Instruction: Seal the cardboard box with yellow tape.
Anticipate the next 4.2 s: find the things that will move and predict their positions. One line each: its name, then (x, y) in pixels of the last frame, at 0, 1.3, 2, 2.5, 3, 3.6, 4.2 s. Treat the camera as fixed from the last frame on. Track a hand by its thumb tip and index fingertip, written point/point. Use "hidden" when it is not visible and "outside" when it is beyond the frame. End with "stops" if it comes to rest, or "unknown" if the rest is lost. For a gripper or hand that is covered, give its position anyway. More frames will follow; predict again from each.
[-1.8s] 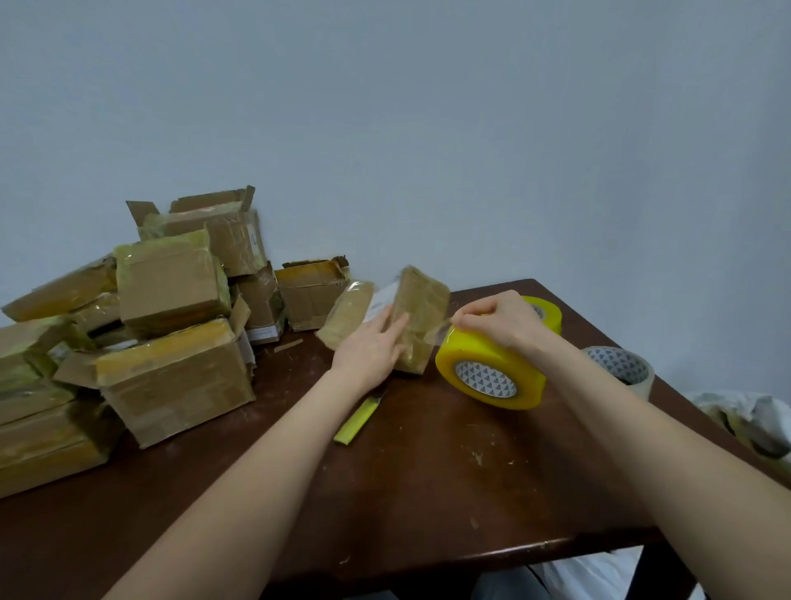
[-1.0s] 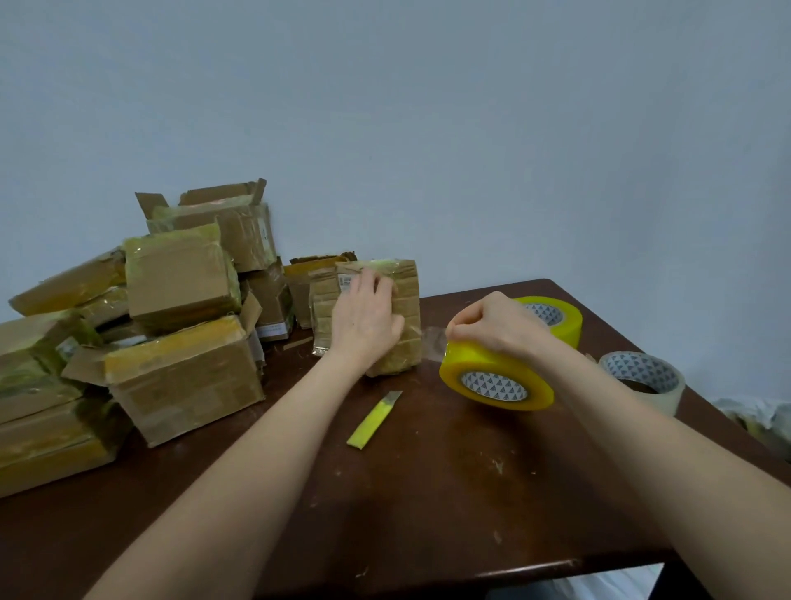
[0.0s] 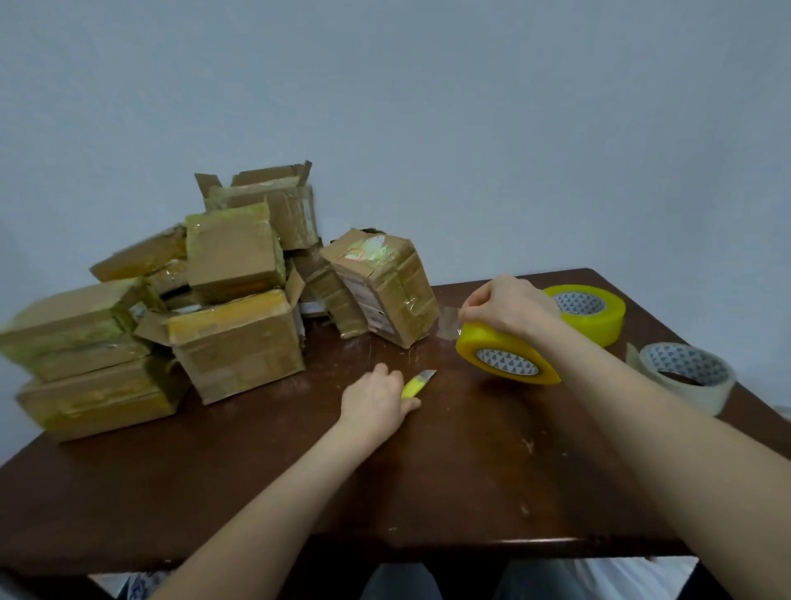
yellow tape roll: (508, 355) (512, 355) (514, 355) (511, 355) (511, 349) (537, 352) (550, 347)
yellow utility knife: (413, 386) (423, 321) (426, 315) (446, 339) (435, 388) (435, 388) hidden
left hand: (418, 397)/(396, 383) (426, 316)/(431, 324) (428, 310)/(432, 323) (443, 337)/(438, 349) (434, 315)/(434, 320) (504, 283)/(513, 292) (529, 297)/(529, 297)
right hand: (459, 310)/(458, 310) (462, 305)/(463, 307) (465, 306)/(463, 307) (466, 304)/(461, 306) (487, 293)/(484, 297) (523, 283)/(547, 281) (568, 277)/(564, 286)

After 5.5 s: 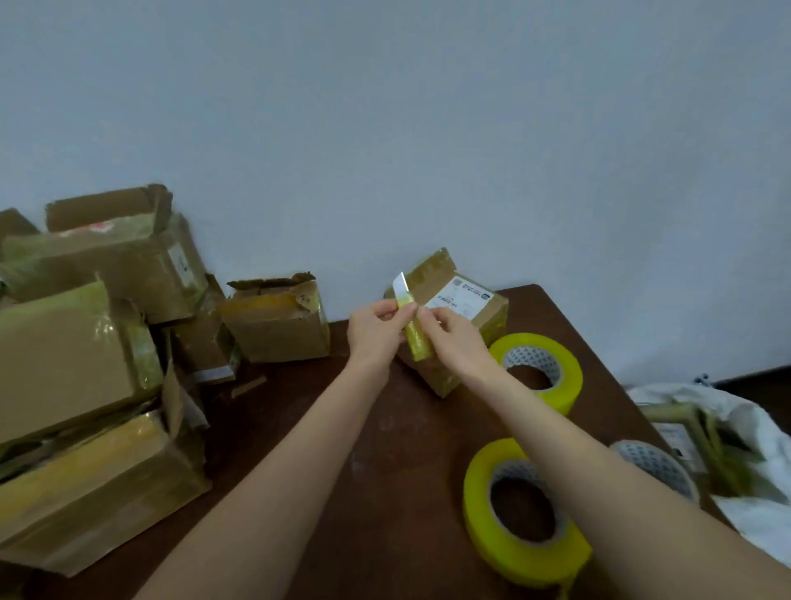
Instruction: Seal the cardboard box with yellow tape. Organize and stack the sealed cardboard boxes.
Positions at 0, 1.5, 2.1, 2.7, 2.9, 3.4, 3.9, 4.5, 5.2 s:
cardboard box with white shipping label: (455, 319) (429, 292) (429, 267) stops
yellow utility knife: (412, 318) hidden (513, 315) stops
small cardboard box with amber tape: (277, 319) (277, 319) (279, 328) (341, 371) (376, 369) (440, 378) (369, 398) (429, 338) (458, 332)
small cardboard box with yellow taped edges: (72, 365) (72, 365) (72, 365) (72, 365) (72, 365) (72, 365) (72, 365) (72, 365) (36, 360)
left hand: (414, 307)/(413, 308) (376, 291)/(373, 296) (278, 330)/(291, 324) (325, 363)/(263, 326) (342, 351)/(297, 316) (374, 336)/(383, 337) (293, 353)/(299, 360) (355, 305)/(342, 304) outside
right hand: (417, 309)/(413, 324) (482, 285)/(478, 295) (308, 278)/(332, 283) (356, 334)/(374, 329) (414, 319)/(413, 325) (491, 314)/(492, 323) (422, 344)/(419, 336) (416, 259)/(415, 253) (53, 268)/(114, 307)

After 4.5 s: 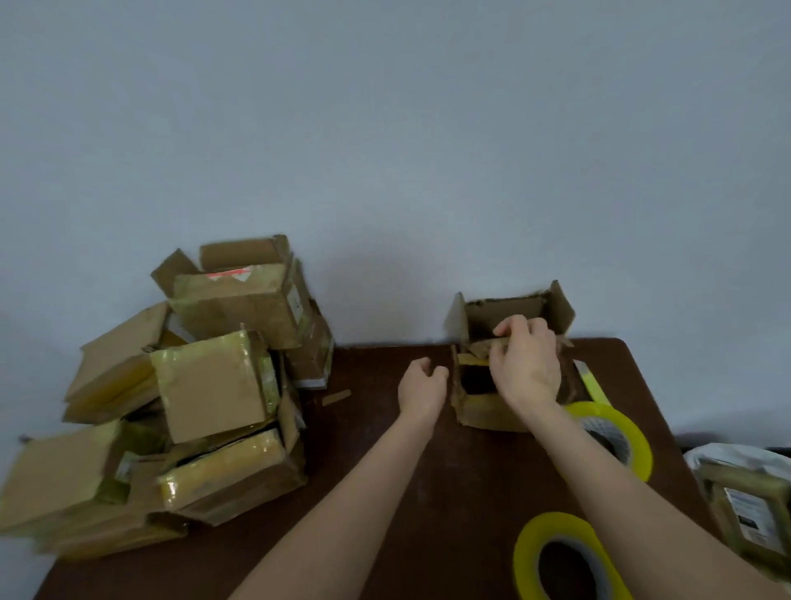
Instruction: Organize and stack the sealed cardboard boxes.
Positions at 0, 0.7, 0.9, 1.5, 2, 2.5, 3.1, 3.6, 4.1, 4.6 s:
small cardboard box with amber tape: (501, 390) (525, 387) stops
small cardboard box with yellow taped edges: (214, 385) (208, 392) (222, 357) (389, 343) (371, 335) stops
cardboard box with red sticker: (237, 297) (237, 297) (237, 297) (237, 297) (237, 297) (241, 302) (379, 388) (381, 392) (390, 379) (390, 379)
cardboard box with wide yellow taped flap: (231, 474) (231, 474) (231, 474) (231, 474) (231, 474) (231, 474) (231, 474) (231, 474) (236, 468) (368, 454)
left hand: (439, 367)/(426, 356) (163, 351)/(175, 381) (198, 346)/(176, 336) (358, 335)/(360, 331) (265, 261)/(266, 254) (163, 267)/(132, 263) (292, 342)/(292, 354) (315, 389)/(308, 356) (228, 444)/(213, 420) (299, 441)/(313, 413)
right hand: (501, 339)/(501, 330) (219, 325)/(253, 346) (262, 328)/(273, 333) (431, 327)/(431, 329) (285, 243)/(309, 268) (271, 281)/(269, 286) (431, 345)/(441, 363) (390, 368)/(400, 344) (294, 427)/(296, 429) (442, 436)/(443, 444)

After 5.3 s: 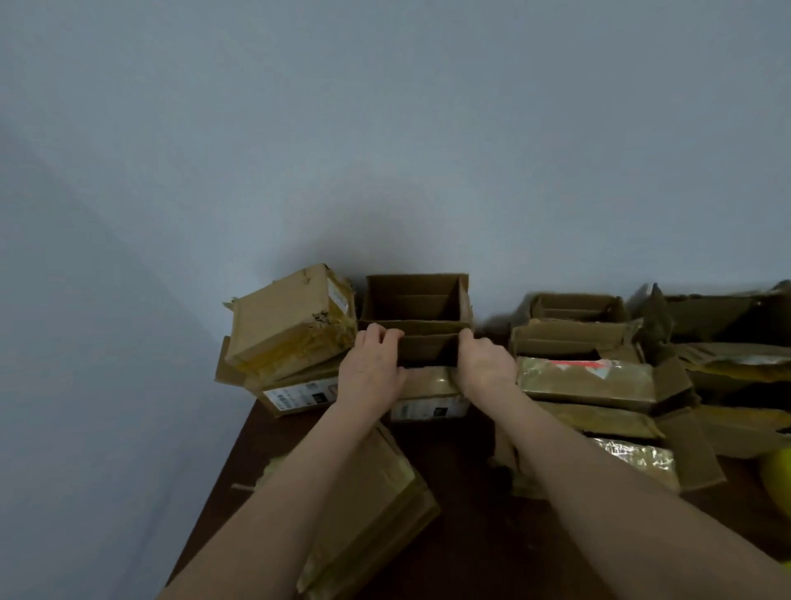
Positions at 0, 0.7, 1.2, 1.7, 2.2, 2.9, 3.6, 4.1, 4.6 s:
small cardboard box with printed label: (426, 377) (454, 384) (462, 368) stops
cardboard box with glossy yellowish tape: (350, 501) (350, 501) (339, 470) (513, 530) outside (515, 451) (513, 434) stops
wide cardboard box with yellow tape: (389, 532) (389, 532) (389, 532) (389, 532) (389, 532) (389, 532) (336, 530) (321, 509) (504, 529)
left hand: (402, 358)/(399, 326) (310, 352)/(291, 338) (259, 422)/(264, 467) (451, 527)/(441, 472) outside/(479, 529) (488, 455)/(442, 396) (324, 491)/(328, 476) (268, 481)/(246, 432) (423, 508)/(421, 500)
right hand: (467, 370)/(465, 350) (403, 334)/(408, 329) (401, 370)/(405, 391) (529, 503)/(594, 483) (590, 582)/(609, 595) (574, 452)/(578, 406) (397, 411)/(417, 416) (392, 493)/(390, 501) (572, 523)/(598, 528)

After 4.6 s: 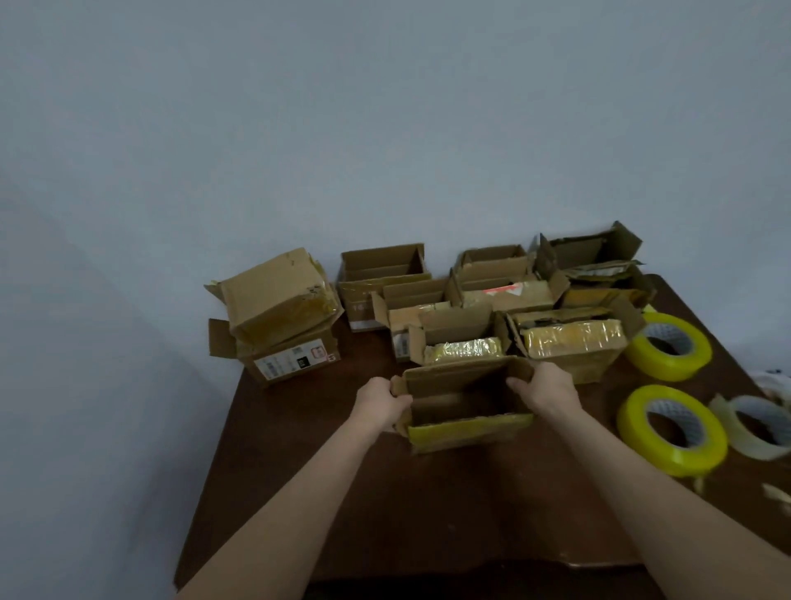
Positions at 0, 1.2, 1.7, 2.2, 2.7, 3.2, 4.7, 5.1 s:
wide cardboard box with yellow tape: (466, 403) (489, 398) (489, 398) (489, 398) (489, 398) (489, 398) hidden hidden
cardboard box with amber taped flap: (278, 298) (278, 298) (306, 382) (316, 392) stops
cardboard box with taped flaps and barcode label: (287, 354) (287, 354) (287, 354) (287, 354) (287, 337) (291, 339) (345, 366) (345, 366)
narrow cardboard box with white sticker: hidden hidden (267, 291) (267, 291) (267, 291) (267, 291) (276, 304) (274, 316)
left hand: (408, 396)/(405, 396) (199, 273)/(224, 281) (253, 406)/(255, 388) (262, 359)/(242, 345) (268, 332)/(268, 305) (273, 328)/(280, 298) (231, 301)/(239, 287) (238, 314)/(240, 298)
right hand: (508, 379)/(525, 382) (314, 284)/(325, 287) (343, 365)/(343, 371) (336, 320)/(351, 303) (298, 344)/(299, 310) (296, 340)/(295, 323) (317, 295)/(314, 278) (299, 299)/(312, 288)

